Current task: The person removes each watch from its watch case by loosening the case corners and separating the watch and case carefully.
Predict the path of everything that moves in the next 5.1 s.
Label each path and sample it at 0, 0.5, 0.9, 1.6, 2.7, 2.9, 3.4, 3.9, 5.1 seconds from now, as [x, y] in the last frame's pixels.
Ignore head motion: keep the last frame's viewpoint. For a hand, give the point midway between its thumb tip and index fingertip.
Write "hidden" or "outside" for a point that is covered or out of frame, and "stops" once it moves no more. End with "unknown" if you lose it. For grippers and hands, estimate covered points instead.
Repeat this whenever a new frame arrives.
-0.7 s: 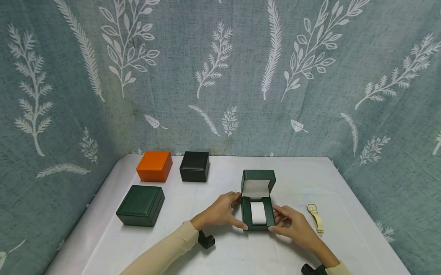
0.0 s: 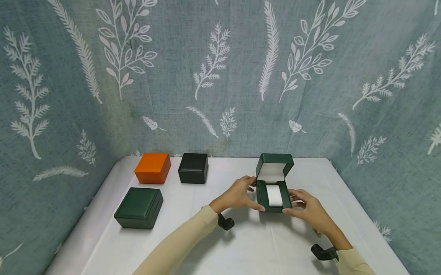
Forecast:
green watch case: [274, 185] [289, 175] [294, 170] [300, 169] stops
left hand: [256, 193] [272, 183] [279, 180] [285, 177] [281, 179] [276, 181] [263, 186] [248, 203] [234, 211]
right hand: [278, 199] [293, 188] [299, 183] [304, 181] [306, 182] [308, 181] [295, 187] [272, 201] [260, 215]

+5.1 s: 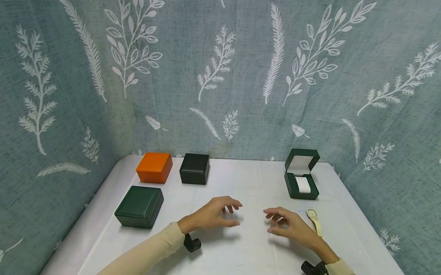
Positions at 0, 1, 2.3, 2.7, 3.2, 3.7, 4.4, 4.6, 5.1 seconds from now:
green watch case: [139, 207] [139, 207] [139, 207] [139, 207] [141, 207] [140, 207] [152, 205] [156, 205] [174, 203]
left hand: [234, 213] [170, 181] [117, 198] [117, 200] [122, 200] [121, 201] [132, 199] [138, 198] [155, 198]
right hand: [260, 219] [217, 209] [158, 223] [152, 219] [148, 216] [148, 214] [158, 212] [164, 210] [181, 209]

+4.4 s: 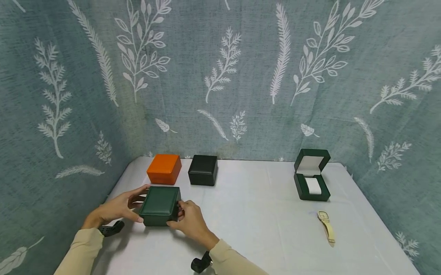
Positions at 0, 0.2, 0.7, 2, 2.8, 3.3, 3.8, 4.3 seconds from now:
green watch case: [161, 205] [165, 206] [182, 204] [234, 210] [248, 217] stops
left hand: [142, 199] [148, 199] [164, 198] [218, 206] [232, 212] stops
right hand: [167, 212] [173, 211] [189, 210] [240, 215] [254, 222] [255, 224] [257, 214] [252, 214]

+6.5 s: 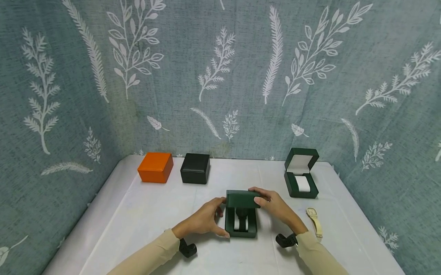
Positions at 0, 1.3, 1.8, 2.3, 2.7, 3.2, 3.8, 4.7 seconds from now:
right hand: [246, 192] [250, 186] [251, 186] [254, 191] [250, 207] [247, 216] stops

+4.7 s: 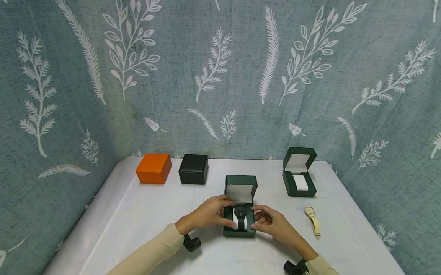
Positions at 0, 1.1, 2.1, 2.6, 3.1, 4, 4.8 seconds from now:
right hand: [246, 216] [245, 217] [245, 217] [245, 217] [244, 211] [234, 213] [232, 210]

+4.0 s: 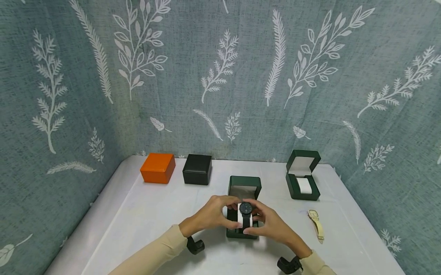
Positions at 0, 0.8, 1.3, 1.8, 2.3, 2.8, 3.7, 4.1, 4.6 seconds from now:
black wristwatch: [246, 212] [246, 210] [247, 210] [250, 210] [251, 211] [252, 212] [272, 212] [280, 216] [285, 219]
right hand: [237, 214] [236, 211] [237, 211] [239, 212] [240, 213] [241, 213] [261, 210] [269, 213] [273, 216]

